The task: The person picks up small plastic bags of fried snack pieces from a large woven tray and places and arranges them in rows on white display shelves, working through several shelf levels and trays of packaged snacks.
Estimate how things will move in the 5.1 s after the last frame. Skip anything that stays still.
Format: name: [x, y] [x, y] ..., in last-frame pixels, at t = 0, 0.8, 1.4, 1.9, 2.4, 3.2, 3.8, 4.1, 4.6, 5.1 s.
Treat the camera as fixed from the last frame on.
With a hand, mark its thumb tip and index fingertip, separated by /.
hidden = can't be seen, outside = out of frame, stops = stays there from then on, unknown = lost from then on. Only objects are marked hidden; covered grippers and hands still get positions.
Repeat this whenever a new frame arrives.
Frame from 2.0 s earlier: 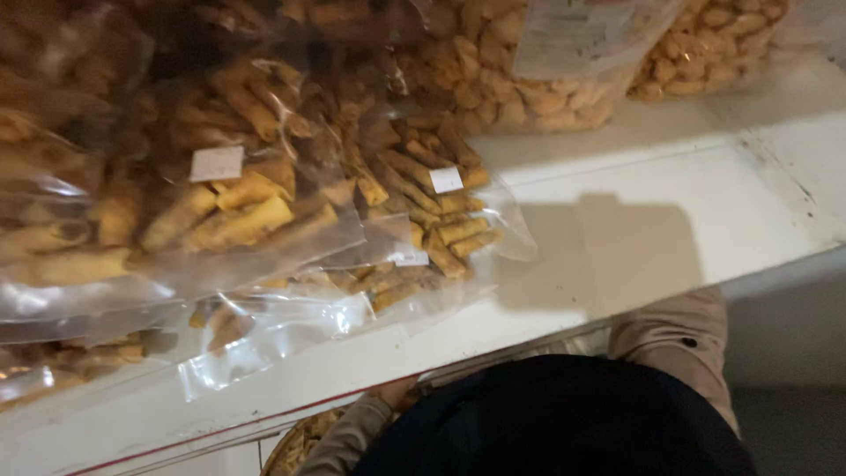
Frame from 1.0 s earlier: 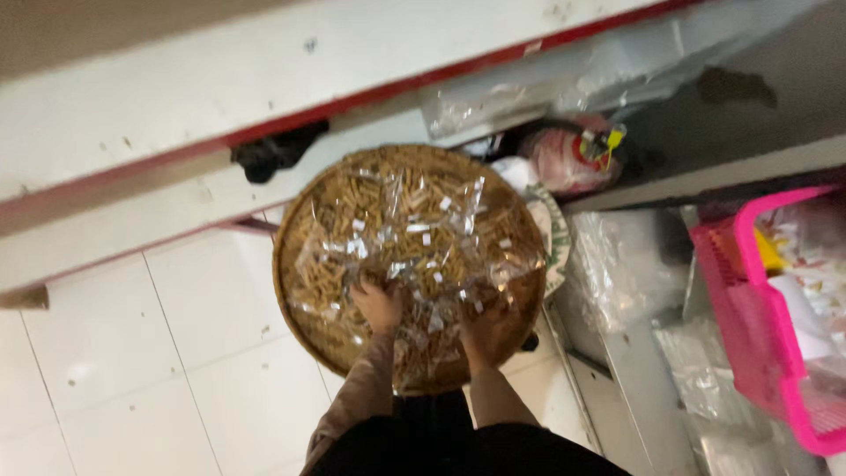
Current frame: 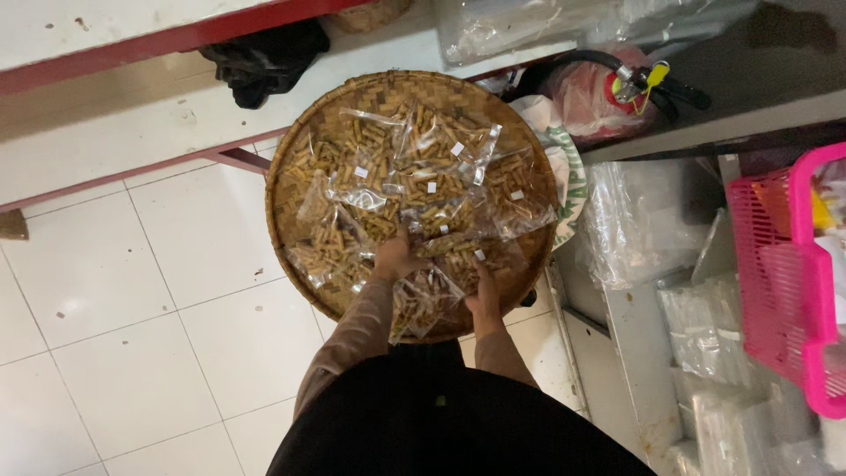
clear bag of fried sticks: hidden hidden hidden [416, 19] outside outside stops
clear bag of fried sticks: [473, 258] [479, 206] [464, 236] [491, 110] outside outside outside stops
clear bag of fried sticks: hidden hidden hidden hidden outside outside [465, 162] [459, 189] [501, 135] [486, 178]
left hand: [432, 262]/[406, 213] [443, 201]/[427, 172] [432, 229]/[426, 201] [436, 138]/[400, 62] outside outside [462, 195]/[434, 157] [440, 171]/[438, 149] [453, 151]/[452, 136] [414, 149]/[457, 144]
right hand: [475, 254]/[472, 257] [472, 216]/[468, 215] [460, 245]/[454, 237] [494, 121]/[479, 99] outside outside [495, 102]/[498, 99] [497, 115]/[490, 109] [490, 163]/[482, 137] [543, 188]/[523, 154]

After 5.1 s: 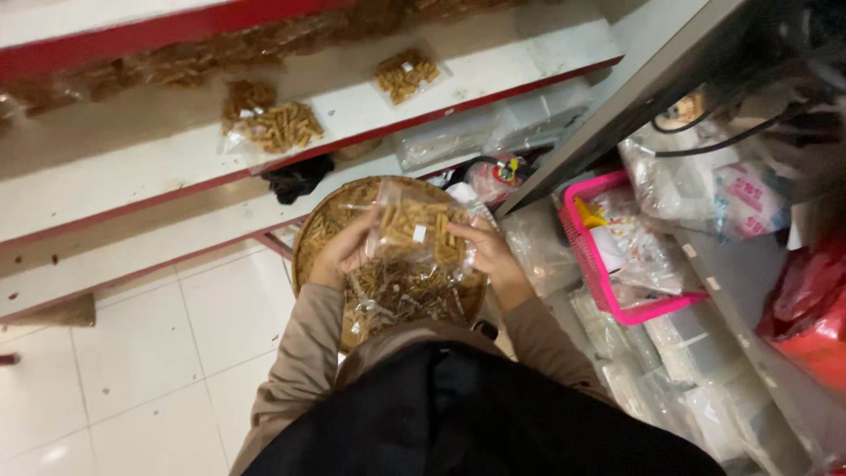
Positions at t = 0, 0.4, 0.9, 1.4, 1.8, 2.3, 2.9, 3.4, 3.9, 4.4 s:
clear bag of fried sticks: [283, 128] [283, 128] [283, 128] [283, 128] [283, 128] [283, 128] [275, 156] [294, 155] [356, 129] [446, 64]
clear bag of fried sticks: [420, 229] [435, 197] [552, 44] hidden hidden hidden hidden hidden hidden hidden
left hand: [377, 211]/[399, 209] [405, 165]/[401, 158] [394, 89]/[353, 76] [392, 111]/[372, 99] [397, 108]/[387, 107] [412, 102]/[413, 91] [275, 173]/[228, 187] [275, 190]/[275, 193] [336, 142]/[350, 136] [301, 141]/[265, 139]
right hand: [448, 229]/[438, 215] [458, 205]/[451, 194] [563, 52]/[561, 40] outside [466, 83]/[483, 70] [458, 127]/[446, 101] outside [382, 136]/[388, 111] [390, 149]/[374, 131] [462, 94]/[467, 71]

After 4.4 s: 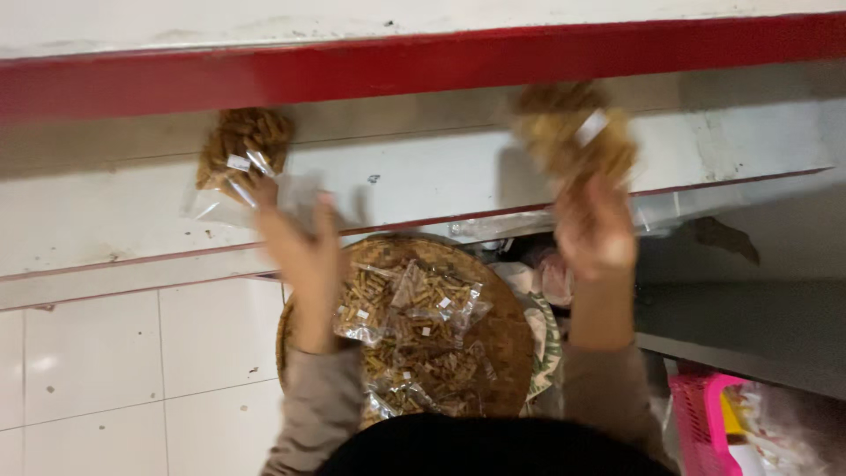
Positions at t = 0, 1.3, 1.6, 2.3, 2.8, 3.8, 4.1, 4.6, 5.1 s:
clear bag of fried sticks: [243, 156] [481, 108] hidden hidden hidden hidden hidden hidden hidden
clear bag of fried sticks: hidden hidden hidden hidden [461, 407] [470, 406] [490, 403] [409, 462] outside
clear bag of fried sticks: hidden hidden hidden [389, 424] [396, 435] [401, 426] [404, 432] [370, 404] [389, 423]
left hand: [328, 201]/[276, 184] [347, 253]/[364, 240] [349, 348]/[360, 344] [345, 407]/[301, 404] [382, 427]/[355, 395] [383, 424]/[384, 397] [407, 432]/[409, 402] [382, 429]/[402, 418] [363, 440]/[388, 434]
right hand: [589, 180]/[604, 145] [545, 103]/[543, 96] outside [434, 406]/[452, 389] [413, 405]/[418, 412] [484, 399]/[504, 400] [513, 400]/[514, 382] outside outside

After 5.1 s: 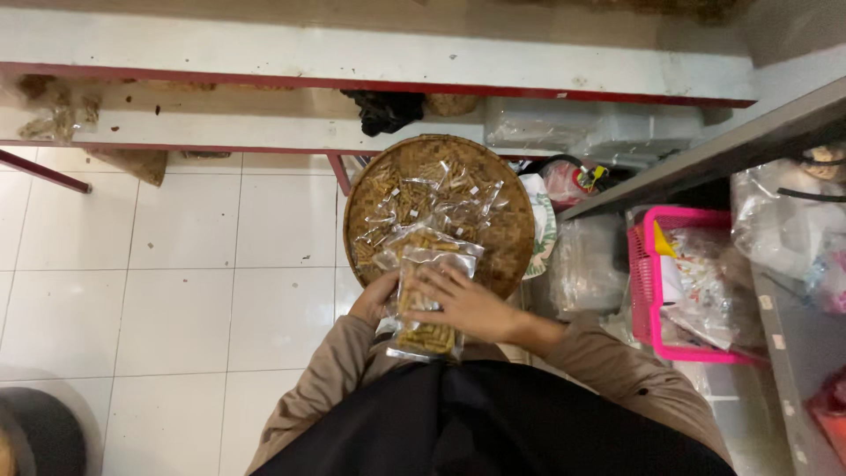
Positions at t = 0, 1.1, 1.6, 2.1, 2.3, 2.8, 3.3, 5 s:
clear bag of fried sticks: [430, 307] [454, 64] hidden hidden hidden hidden hidden hidden
clear bag of fried sticks: [430, 249] [362, 152] [311, 118] [314, 95] [312, 63] [338, 67] [352, 57] [418, 65]
left hand: [409, 263]/[424, 267] [343, 163]/[365, 160] [299, 132]/[317, 131] [303, 111]/[322, 110] [322, 101]/[327, 95] [341, 72]/[347, 73] [353, 66]/[359, 66] [405, 38]/[428, 40]
right hand: [455, 306]/[403, 307] [490, 86]/[474, 71] unknown

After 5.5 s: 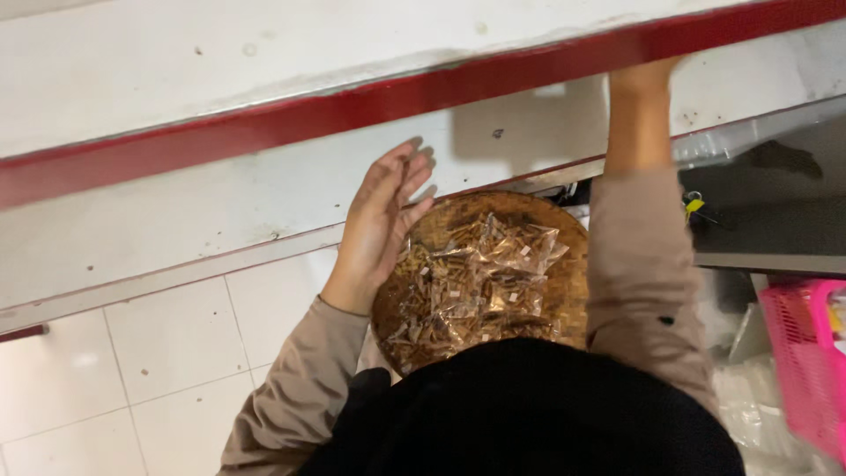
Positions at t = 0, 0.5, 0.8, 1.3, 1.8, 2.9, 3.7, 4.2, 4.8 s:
clear bag of fried sticks: hidden hidden hidden hidden hidden [444, 322] [525, 104] [534, 102] [534, 102]
clear bag of fried sticks: hidden hidden hidden hidden hidden [505, 352] [596, 42] [614, 83] [614, 83]
clear bag of fried sticks: hidden hidden hidden hidden hidden hidden hidden [426, 322] [436, 301]
left hand: [394, 161]/[414, 144] [339, 288]/[340, 276] [396, 332]/[382, 321] [420, 348]/[384, 355] [434, 380]/[430, 359] [460, 321]/[455, 312] [510, 85]/[466, 57] [438, 284]/[393, 278] [447, 303]/[429, 298]

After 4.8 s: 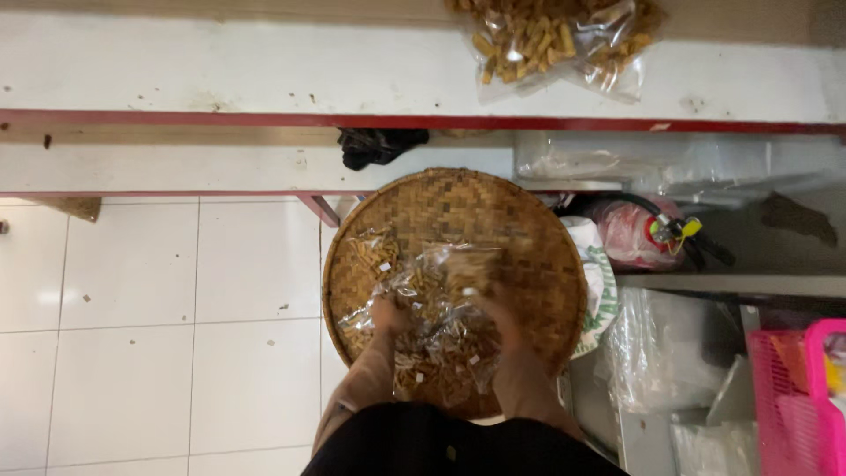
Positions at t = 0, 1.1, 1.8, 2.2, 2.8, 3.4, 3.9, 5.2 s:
clear bag of fried sticks: [403, 291] [322, 28] stops
clear bag of fried sticks: [469, 275] [404, 31] stops
clear bag of fried sticks: hidden hidden [379, 330] [382, 315] [476, 241] hidden hidden hidden
clear bag of fried sticks: hidden hidden [437, 303] [438, 294] [601, 264] [700, 72] hidden hidden
clear bag of fried sticks: hidden hidden [379, 262] [379, 262] [379, 262] [379, 262] [369, 325] [757, 48]
clear bag of fried sticks: hidden hidden [439, 373] [439, 373] [439, 373] [436, 371] [433, 369] [819, 116]
left hand: [416, 300]/[398, 291] [343, 116]/[298, 81] [402, 341]/[356, 355] [404, 321]/[367, 331] [485, 272]/[473, 250] [526, 179]/[487, 136] [388, 311]/[327, 319] [768, 40]/[712, 17]
right hand: [467, 281]/[482, 268] [460, 101]/[484, 70] [441, 364]/[468, 345] [424, 304]/[458, 273] [624, 261]/[623, 241] [633, 206]/[695, 199] [437, 372]/[461, 350] [827, 106]/[805, 94]

